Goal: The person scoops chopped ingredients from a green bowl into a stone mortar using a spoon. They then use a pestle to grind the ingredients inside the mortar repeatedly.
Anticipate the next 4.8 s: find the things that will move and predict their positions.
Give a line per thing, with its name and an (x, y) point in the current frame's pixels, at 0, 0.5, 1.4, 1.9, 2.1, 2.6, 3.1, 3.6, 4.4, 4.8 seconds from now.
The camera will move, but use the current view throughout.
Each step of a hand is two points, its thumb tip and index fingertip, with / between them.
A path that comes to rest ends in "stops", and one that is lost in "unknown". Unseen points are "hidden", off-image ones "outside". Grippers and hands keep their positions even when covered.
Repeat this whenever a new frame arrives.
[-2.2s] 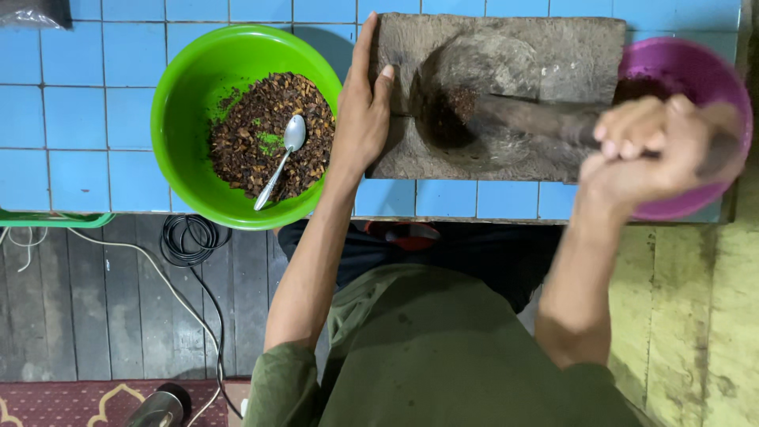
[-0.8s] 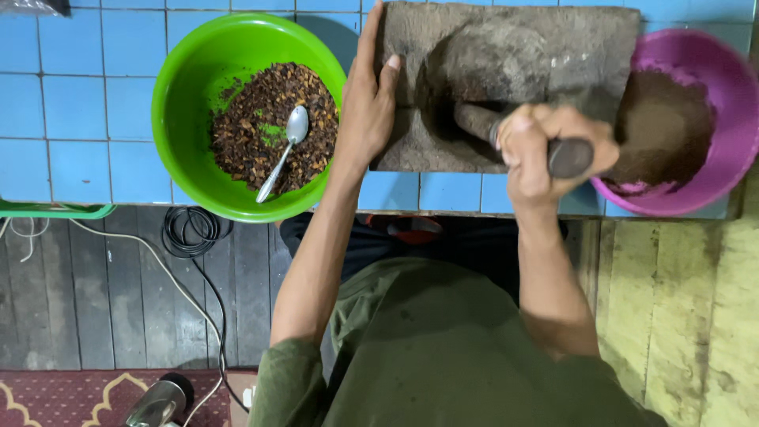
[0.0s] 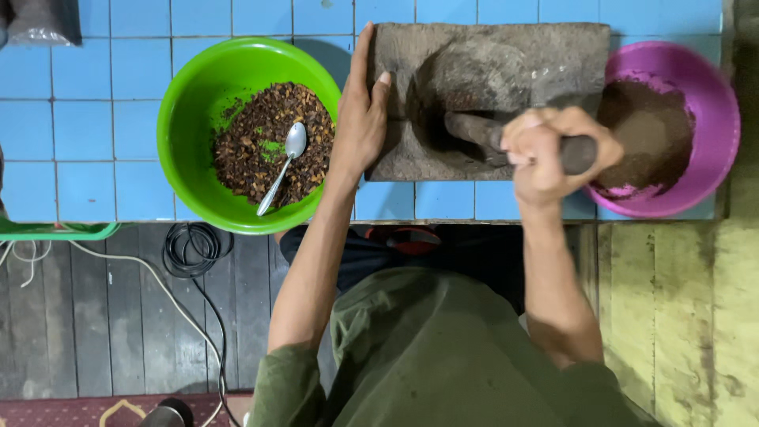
dark wooden pestle: (514, 139) (531, 139) (564, 148) (545, 138) (593, 139) (545, 135) (525, 144) (525, 141) (540, 139) (536, 125)
right hand: (532, 133)/(550, 129) (582, 122)/(575, 146) (632, 122)/(623, 155) (603, 116)/(602, 149) (677, 113)/(661, 151) (593, 101)/(584, 134) (566, 136)/(575, 144) (573, 123)/(566, 158) (596, 124)/(586, 148) (598, 95)/(586, 127)

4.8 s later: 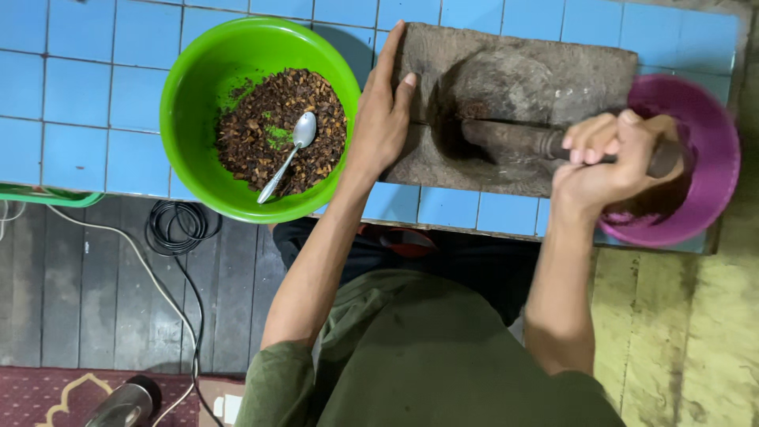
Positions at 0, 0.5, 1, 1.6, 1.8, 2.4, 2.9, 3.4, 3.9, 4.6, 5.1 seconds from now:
dark wooden pestle: (560, 145) (604, 141) (582, 165) (550, 174) (546, 184) (572, 189) (564, 178) (563, 159) (568, 143) (544, 154) (522, 164)
right hand: (627, 123)/(610, 154) (690, 120)/(672, 144) (645, 143)/(635, 169) (584, 166)/(577, 197) (584, 186)/(593, 205) (613, 180)/(652, 196) (617, 174)/(614, 193) (620, 140)/(610, 180) (632, 118)/(622, 154) (581, 143)/(573, 173) (535, 158)/(541, 188)

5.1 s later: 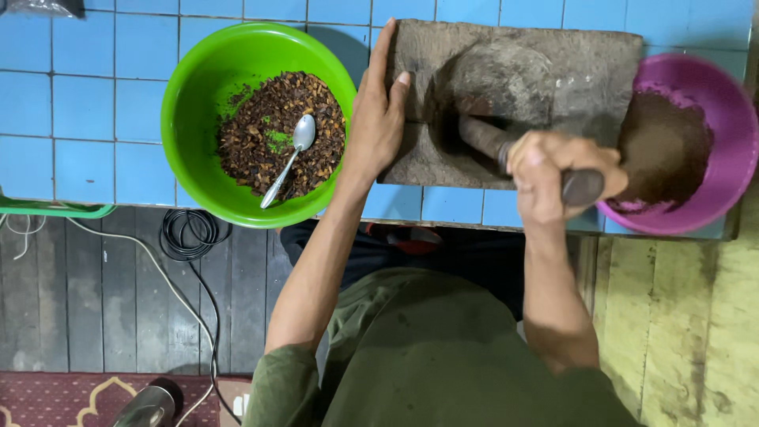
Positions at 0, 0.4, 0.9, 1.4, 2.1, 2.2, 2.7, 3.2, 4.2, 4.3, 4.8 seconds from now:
dark wooden pestle: (522, 159) (552, 184) (559, 165) (547, 157) (546, 164) (550, 183) (547, 157) (542, 164) (530, 188) (511, 165) (516, 187)
right hand: (535, 152)/(542, 183) (588, 181)/(602, 205) (620, 157)/(605, 179) (589, 144)/(588, 180) (581, 156)/(583, 182) (590, 179)/(601, 214) (598, 141)/(587, 170) (590, 155)/(573, 194) (568, 186)/(578, 206) (523, 161)/(532, 188) (539, 191)/(548, 211)

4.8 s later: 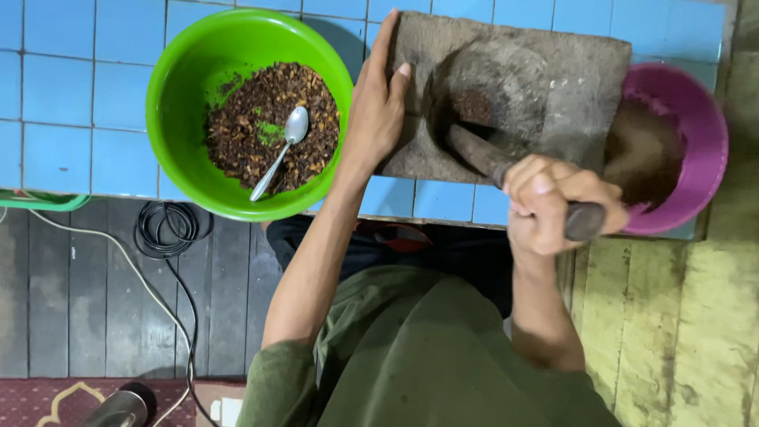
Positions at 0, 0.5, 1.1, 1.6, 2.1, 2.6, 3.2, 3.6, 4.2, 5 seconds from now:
dark wooden pestle: (518, 179) (584, 177) (587, 155) (585, 148) (563, 132) (561, 120) (540, 152) (566, 174) (528, 182) (520, 157)
right hand: (540, 183)/(549, 202) (644, 171)/(643, 192) (667, 130)/(646, 170) (665, 125)/(643, 160) (618, 102)/(612, 129) (610, 91)/(611, 119) (572, 144)/(568, 170) (618, 171)/(624, 184) (543, 190)/(553, 220) (537, 151)/(531, 184)

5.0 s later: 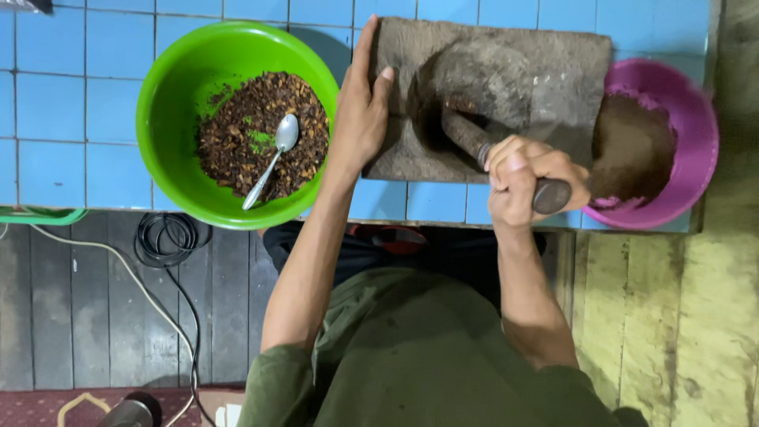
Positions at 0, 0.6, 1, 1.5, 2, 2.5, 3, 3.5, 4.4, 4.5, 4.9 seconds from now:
dark wooden pestle: (498, 159) (523, 156) (576, 167) (566, 158) (558, 152) (540, 142) (520, 146) (525, 171) (526, 156) (533, 170) (509, 159)
right hand: (513, 153)/(511, 186) (571, 144)/(562, 178) (641, 147)/(632, 177) (634, 148)/(621, 171) (631, 135)/(614, 165) (594, 115)/(588, 163) (554, 131)/(547, 166) (558, 170)/(577, 181) (557, 138)/(555, 165) (565, 158)/(569, 185) (529, 149)/(526, 185)

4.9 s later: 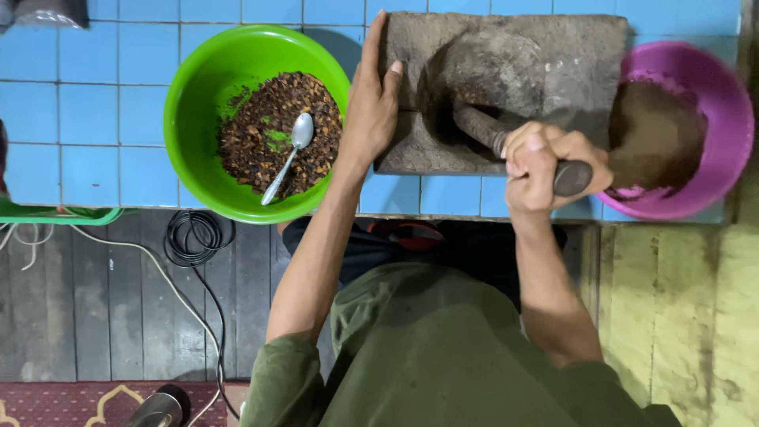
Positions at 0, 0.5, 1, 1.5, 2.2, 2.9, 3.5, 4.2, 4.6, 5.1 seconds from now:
dark wooden pestle: (512, 146) (536, 136) (582, 130) (590, 140) (525, 144) (512, 141) (534, 130) (538, 127) (552, 114) (549, 151)
right hand: (532, 135)/(531, 172) (583, 115)/(575, 145) (661, 107)/(634, 138) (662, 111)/(653, 156) (550, 129)/(541, 150) (529, 142)/(540, 154) (578, 106)/(574, 150) (571, 110)/(574, 145) (615, 85)/(601, 126) (586, 143)/(602, 157)

